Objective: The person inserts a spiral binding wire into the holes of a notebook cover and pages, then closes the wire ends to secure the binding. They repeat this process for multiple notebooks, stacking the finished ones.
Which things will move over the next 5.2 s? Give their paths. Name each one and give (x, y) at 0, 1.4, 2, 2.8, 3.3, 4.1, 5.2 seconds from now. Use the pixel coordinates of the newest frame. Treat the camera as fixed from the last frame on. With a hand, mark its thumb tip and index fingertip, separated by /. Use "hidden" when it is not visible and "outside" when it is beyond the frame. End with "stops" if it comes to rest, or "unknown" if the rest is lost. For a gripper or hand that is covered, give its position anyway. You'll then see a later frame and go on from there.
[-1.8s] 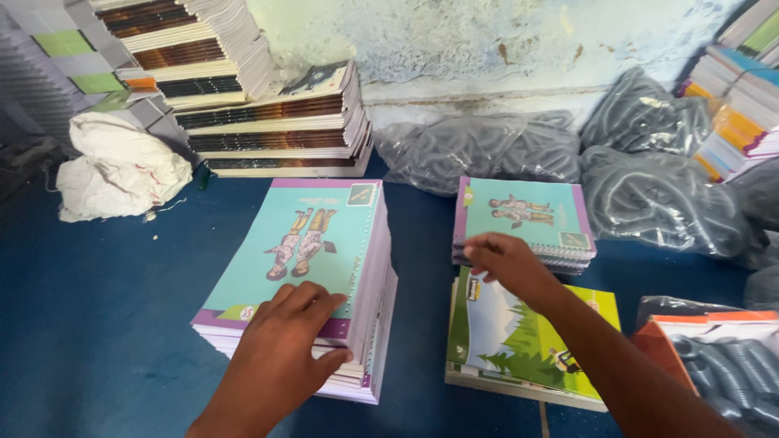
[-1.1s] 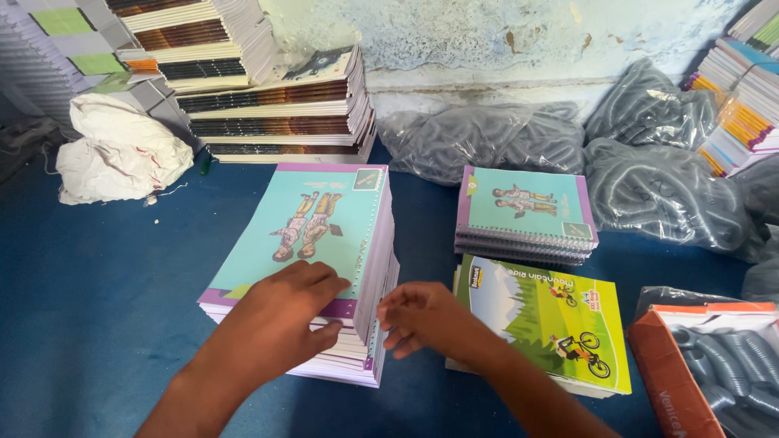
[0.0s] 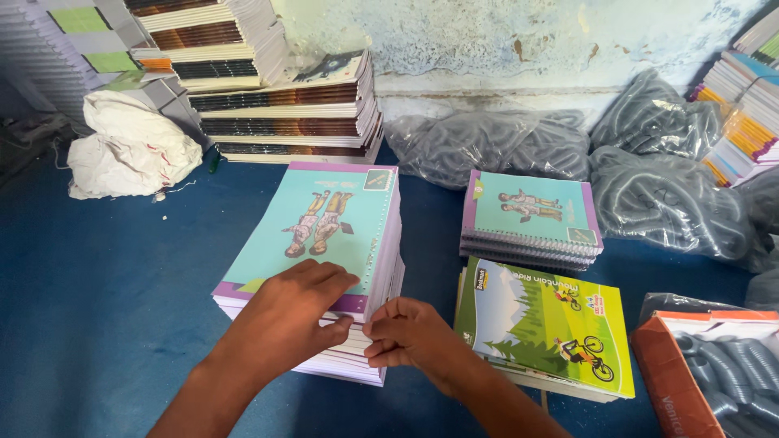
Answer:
left hand: (343, 331)/(352, 284) (344, 337)/(357, 266) (344, 326)/(359, 269) (344, 327)/(356, 269) (345, 331)/(358, 270) (348, 328)/(380, 278) (340, 332)/(362, 308)
right hand: (371, 324)/(373, 327) (370, 316)/(377, 311) (374, 324)/(376, 308) (368, 324)/(374, 305) (367, 324)/(376, 310) stops

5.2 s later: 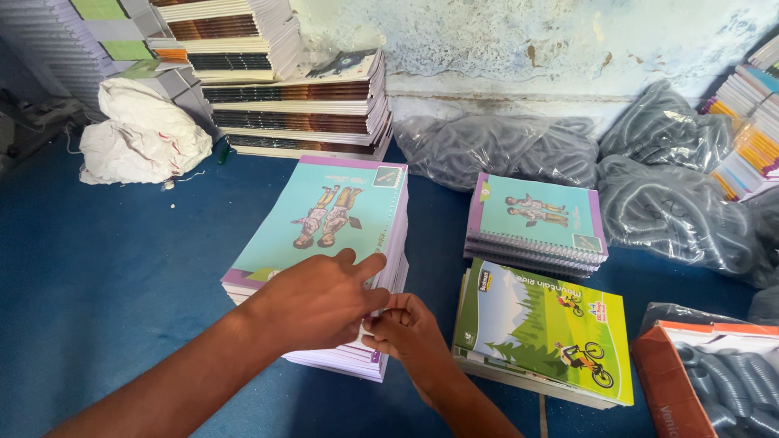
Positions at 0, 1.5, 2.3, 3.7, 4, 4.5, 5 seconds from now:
teal and purple punched notebook: (326, 220) (324, 216) (321, 212) (578, 296) (587, 289) (586, 296) (584, 299)
left hand: (349, 325)/(370, 302) (330, 301)/(359, 312) (313, 252)/(309, 241) (503, 302)/(501, 278) (503, 295)/(501, 270) (512, 288)/(500, 268) (503, 296)/(497, 278)
right hand: (373, 316)/(377, 307) (371, 253)/(385, 272) (374, 234)/(377, 275) (646, 306)/(641, 293) (653, 315)/(652, 300) (656, 324)/(650, 308) (649, 322)/(642, 308)

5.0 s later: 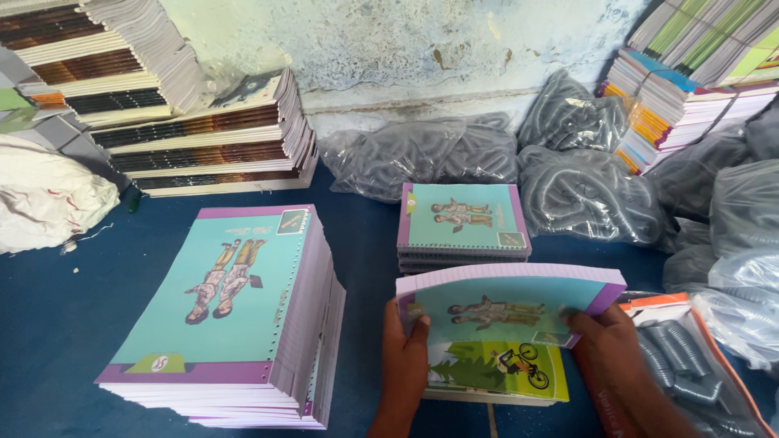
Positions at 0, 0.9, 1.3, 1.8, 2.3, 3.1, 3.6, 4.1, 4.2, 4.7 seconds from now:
teal and purple punched notebook: (502, 310) (500, 302) (496, 301) (498, 298) (508, 274) (522, 284) (514, 277) stops
left hand: (426, 318)/(420, 299) (428, 308)/(425, 292) (431, 308)/(427, 292) (429, 308)/(382, 285) (464, 280)/(456, 266) (474, 293)/(457, 284) (468, 287)/(454, 275) (469, 289)/(456, 277) stops
right hand: (570, 316)/(564, 302) (614, 283)/(624, 228) (495, 299)/(472, 227) (505, 289)/(497, 264) (556, 276)/(543, 264) (546, 300)/(552, 287) (538, 292)/(542, 276) (541, 296)/(547, 284) stops

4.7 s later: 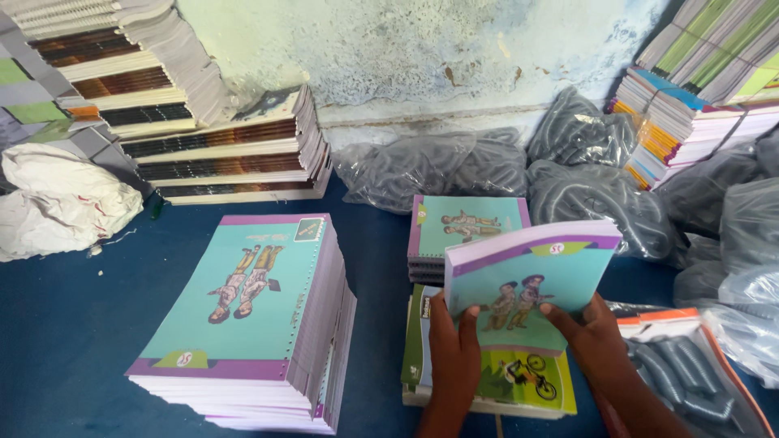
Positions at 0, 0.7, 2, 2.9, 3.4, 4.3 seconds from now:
teal and purple punched notebook: (523, 292) (508, 344) (500, 360) stops
left hand: (474, 302)/(460, 290) (498, 375)/(483, 367) (495, 396)/(481, 399) outside/(525, 435) outside/(499, 436) outside
right hand: (546, 308)/(552, 294) (518, 310)/(504, 279) (497, 332)/(481, 292) (493, 320)/(494, 274) (642, 357)/(642, 342) outside

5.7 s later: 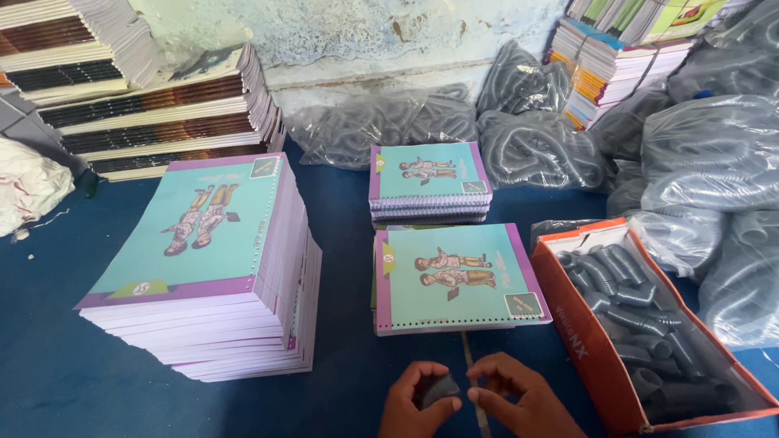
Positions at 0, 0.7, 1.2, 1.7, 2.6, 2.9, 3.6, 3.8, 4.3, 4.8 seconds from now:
left hand: (456, 401)/(445, 373) (458, 401)/(448, 374) (454, 391)/(446, 367) (429, 380)/(429, 379) (418, 396)/(413, 398) (396, 408)/(389, 405) (370, 408)/(365, 412) (383, 403)/(376, 407) (433, 391)/(427, 399) (420, 386)/(415, 394)
right hand: (472, 391)/(471, 369) (469, 387)/(463, 391) (483, 367)/(474, 376) (486, 363)/(482, 372) (508, 353)/(503, 359) (550, 339)/(553, 345) (610, 332)/(611, 335) (589, 335)/(588, 337) (478, 370)/(485, 381) (471, 375)/(477, 394)

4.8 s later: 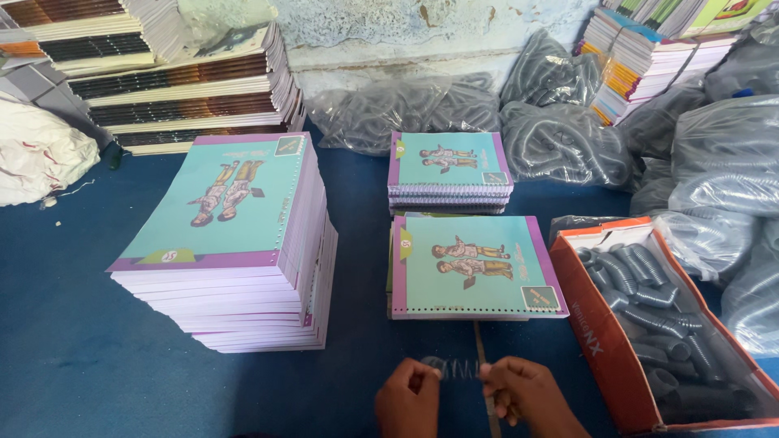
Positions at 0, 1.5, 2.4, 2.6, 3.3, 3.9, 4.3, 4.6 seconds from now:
left hand: (434, 373)/(429, 380) (431, 373)/(433, 382) (452, 377)/(446, 377) (458, 381)/(452, 379) (460, 389)/(470, 375) (445, 367)/(441, 364) (437, 369)/(438, 362) (436, 369)/(435, 359)
right hand: (486, 365)/(490, 385) (491, 364)/(496, 378) (465, 383)/(462, 372) (464, 382)/(460, 370) (476, 371)/(471, 377) (477, 371)/(478, 381) (475, 379)/(480, 387) (476, 377)/(480, 385)

